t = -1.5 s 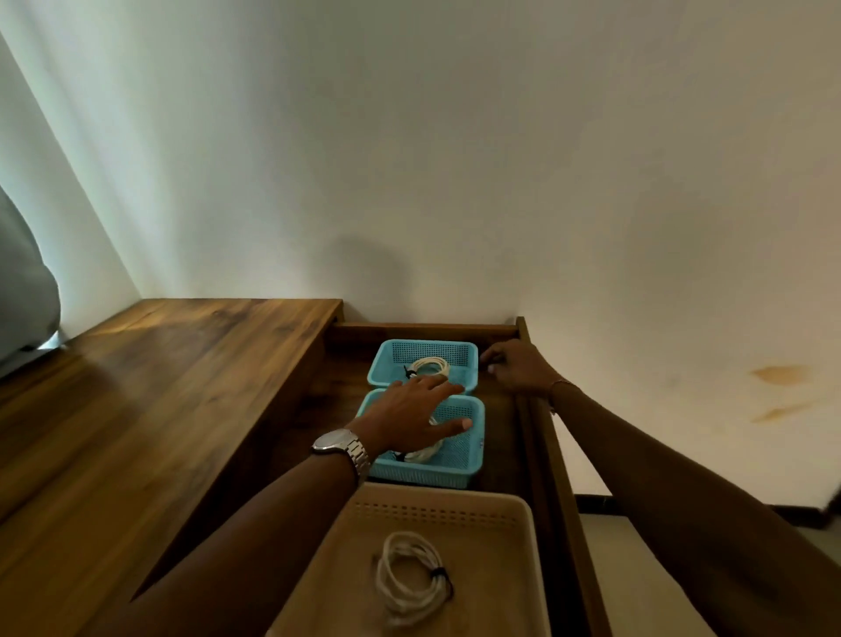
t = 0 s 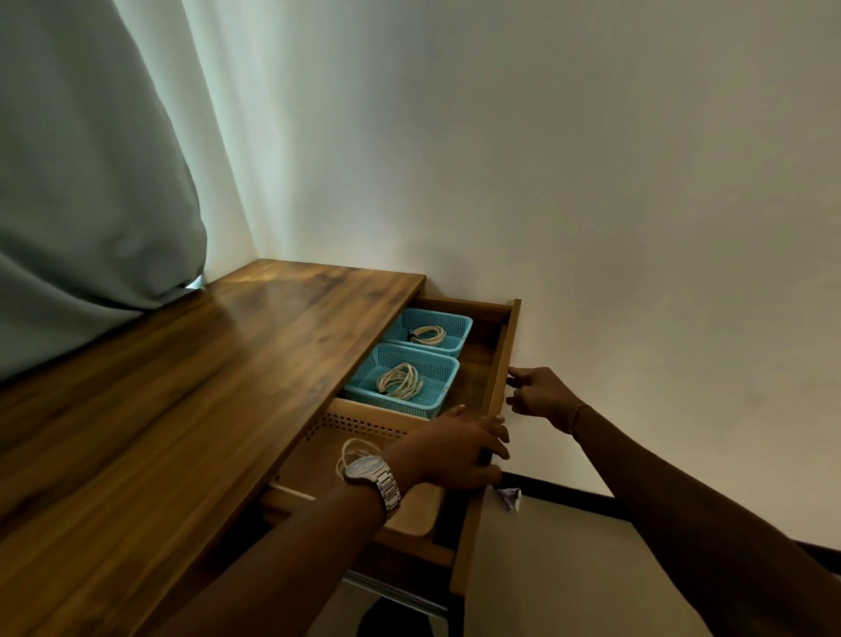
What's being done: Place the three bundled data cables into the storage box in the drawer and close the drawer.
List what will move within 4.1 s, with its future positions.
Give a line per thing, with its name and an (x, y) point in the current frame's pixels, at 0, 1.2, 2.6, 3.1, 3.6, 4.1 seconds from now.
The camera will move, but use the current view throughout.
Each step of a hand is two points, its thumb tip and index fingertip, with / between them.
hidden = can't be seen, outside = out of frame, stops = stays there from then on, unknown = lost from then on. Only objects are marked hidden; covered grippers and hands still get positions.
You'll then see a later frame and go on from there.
wooden drawer: (489, 410) (379, 430) (337, 442) (334, 440) (323, 441) (323, 441)
left hand: (501, 469)/(506, 452) (359, 457)/(266, 407) (299, 468)/(279, 397) (291, 467)/(280, 399) (291, 474)/(278, 398) (300, 466)/(251, 400)
right hand: (519, 405)/(509, 375) (395, 403)/(335, 362) (323, 432)/(307, 373) (319, 428)/(309, 375) (323, 423)/(311, 373) (299, 432)/(300, 402)

